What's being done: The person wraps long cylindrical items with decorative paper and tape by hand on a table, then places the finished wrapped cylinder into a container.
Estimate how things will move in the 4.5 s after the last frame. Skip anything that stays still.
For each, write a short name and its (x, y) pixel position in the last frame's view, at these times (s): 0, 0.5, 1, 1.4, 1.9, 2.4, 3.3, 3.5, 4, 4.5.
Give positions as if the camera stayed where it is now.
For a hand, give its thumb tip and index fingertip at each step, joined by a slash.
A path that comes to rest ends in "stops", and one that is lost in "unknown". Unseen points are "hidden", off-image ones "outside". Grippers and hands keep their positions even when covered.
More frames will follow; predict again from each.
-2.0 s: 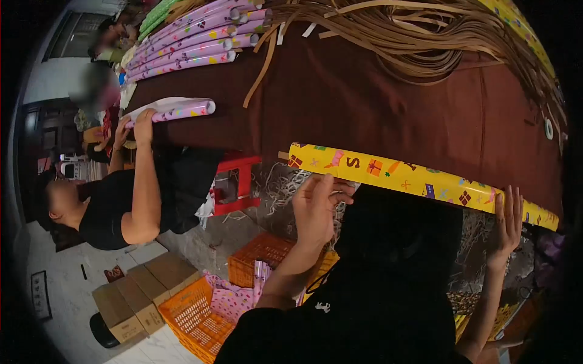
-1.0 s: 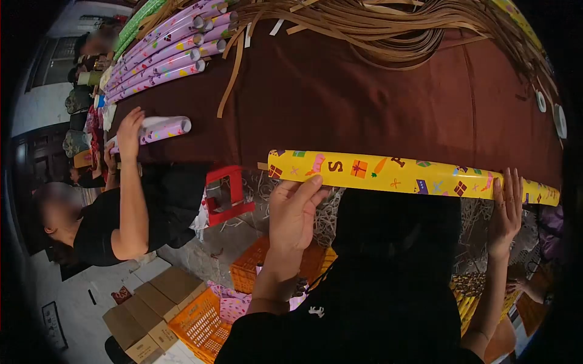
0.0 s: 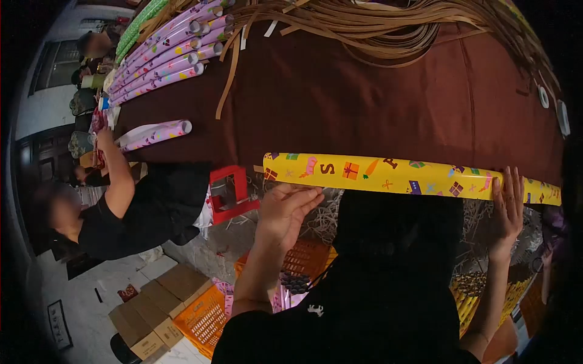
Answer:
yellow patterned wrapping paper roll: (412, 177) (414, 176) (418, 177) (418, 177) (422, 178) (418, 175) (484, 183) stops
left hand: (309, 191)/(312, 179) (300, 181)/(308, 180) (308, 182)/(313, 175) (325, 199)/(334, 190) (342, 186)/(345, 175) (298, 191)/(302, 184) (469, 190)/(498, 159) (468, 186)/(492, 159) (475, 185)/(492, 159) (475, 186)/(492, 159)
right hand: (501, 198)/(495, 176) (499, 196)/(494, 174) (501, 198)/(495, 175) (500, 198)/(495, 175) (500, 196)/(494, 176) (503, 195)/(496, 175) (496, 204)/(496, 179) (495, 204)/(497, 180) (486, 196)/(475, 201) (480, 189)/(472, 191)

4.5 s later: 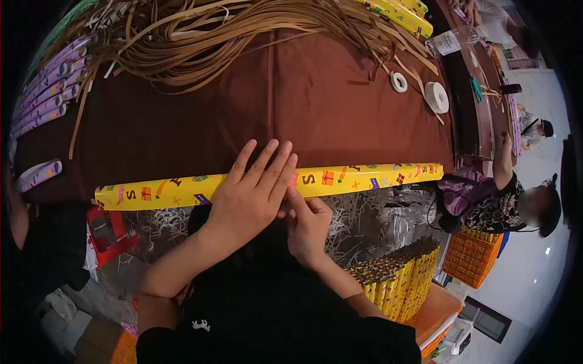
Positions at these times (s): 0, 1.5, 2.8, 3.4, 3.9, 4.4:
yellow patterned wrapping paper roll: (297, 182) (296, 181) (323, 179) (353, 179) stops
left hand: (277, 187)/(292, 155) (282, 183)/(290, 154) (311, 178)/(315, 138) (321, 179)/(314, 137) (318, 180)/(312, 139) (322, 182)/(312, 140)
right hand: (292, 189)/(284, 192) (313, 211)/(314, 202) (317, 201)/(316, 186) (353, 200)/(372, 169) (444, 181)/(442, 182) (442, 180)/(442, 180)

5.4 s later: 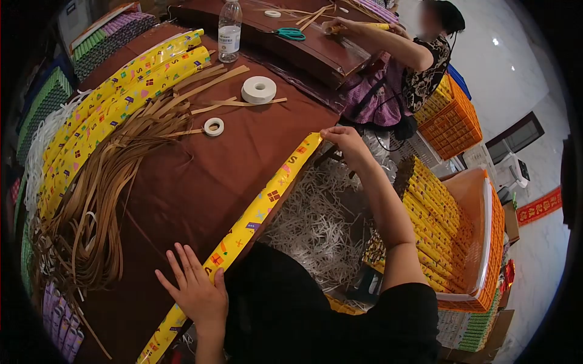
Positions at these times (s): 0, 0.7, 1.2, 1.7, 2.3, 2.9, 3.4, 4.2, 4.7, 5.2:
yellow patterned wrapping paper roll: (240, 236) (232, 235) (213, 252) (212, 254) (222, 242) (227, 236) stops
left hand: (218, 265)/(183, 248) (214, 263)/(179, 241) (213, 262)/(178, 241) (221, 268)/(180, 240) (211, 263)/(180, 237) stops
right hand: (321, 132)/(319, 136) (319, 138)/(322, 142) (324, 140)/(338, 132) (234, 277)/(206, 259) (256, 238)/(243, 203) (289, 199)/(290, 159) (322, 149)/(330, 129) (319, 142)/(322, 138) (320, 142)/(324, 138) (318, 141)/(320, 136)

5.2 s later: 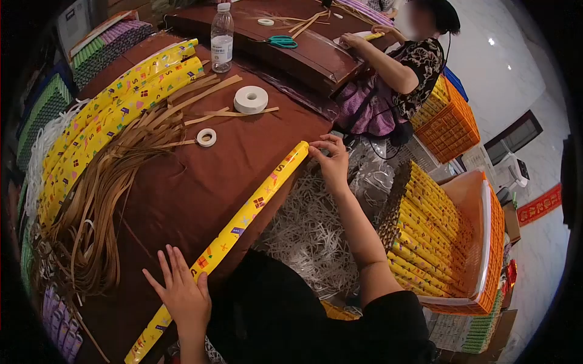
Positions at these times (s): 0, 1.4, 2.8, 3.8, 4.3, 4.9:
yellow patterned wrapping paper roll: (220, 246) (204, 259) (197, 263) stops
right hand: (310, 150)/(311, 144) (298, 157)/(311, 134) (255, 219)/(259, 180) (214, 254)/(207, 229) (220, 256)/(207, 237) (216, 261)/(202, 238)

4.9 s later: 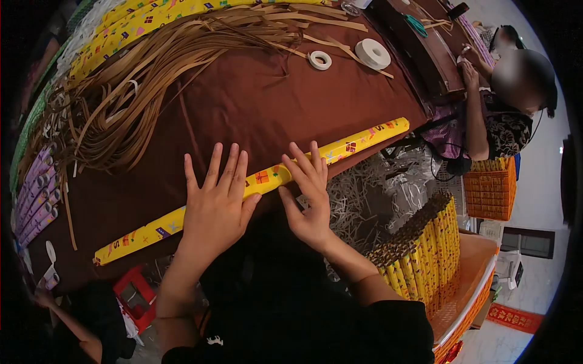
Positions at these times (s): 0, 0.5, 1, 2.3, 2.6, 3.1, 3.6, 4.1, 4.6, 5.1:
yellow patterned wrapping paper roll: (258, 182) (256, 183) (255, 184) (278, 175) (282, 173) (276, 176) (209, 199) (196, 219) (180, 235) (202, 222)
left hand: (253, 194)/(241, 152) (255, 211)/(242, 152) (252, 191)/(243, 151) (253, 190)/(243, 152) (254, 190)/(244, 152) (254, 191)/(244, 153) (194, 234)/(158, 207) (111, 260)/(96, 250) (127, 265)/(106, 256) (128, 265)/(111, 254)
right hand: (280, 188)/(283, 156) (262, 190)/(276, 151) (278, 186)/(293, 151) (408, 143)/(424, 128) (358, 168)/(374, 133) (420, 140)/(432, 126) (391, 136)/(381, 112) (231, 236)/(216, 186) (145, 258)/(129, 252) (144, 264)/(137, 254)

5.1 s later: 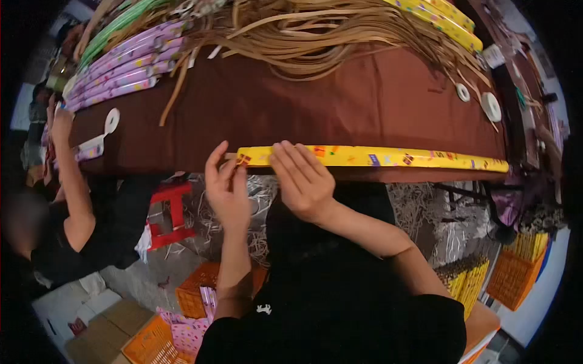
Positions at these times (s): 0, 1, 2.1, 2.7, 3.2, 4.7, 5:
yellow patterned wrapping paper roll: (375, 157) (381, 156) (387, 153) (419, 156) (422, 156) stops
left hand: (241, 165)/(226, 145) (242, 153)/(237, 147) (242, 152)/(226, 136) (237, 148)/(225, 133) (232, 147)/(221, 133) stops
right hand: (281, 169)/(278, 155) (343, 190)/(373, 144) (416, 188)/(444, 156) (409, 181)/(434, 147) (428, 160)/(450, 143) (433, 162)/(456, 143) (429, 162)/(456, 143)

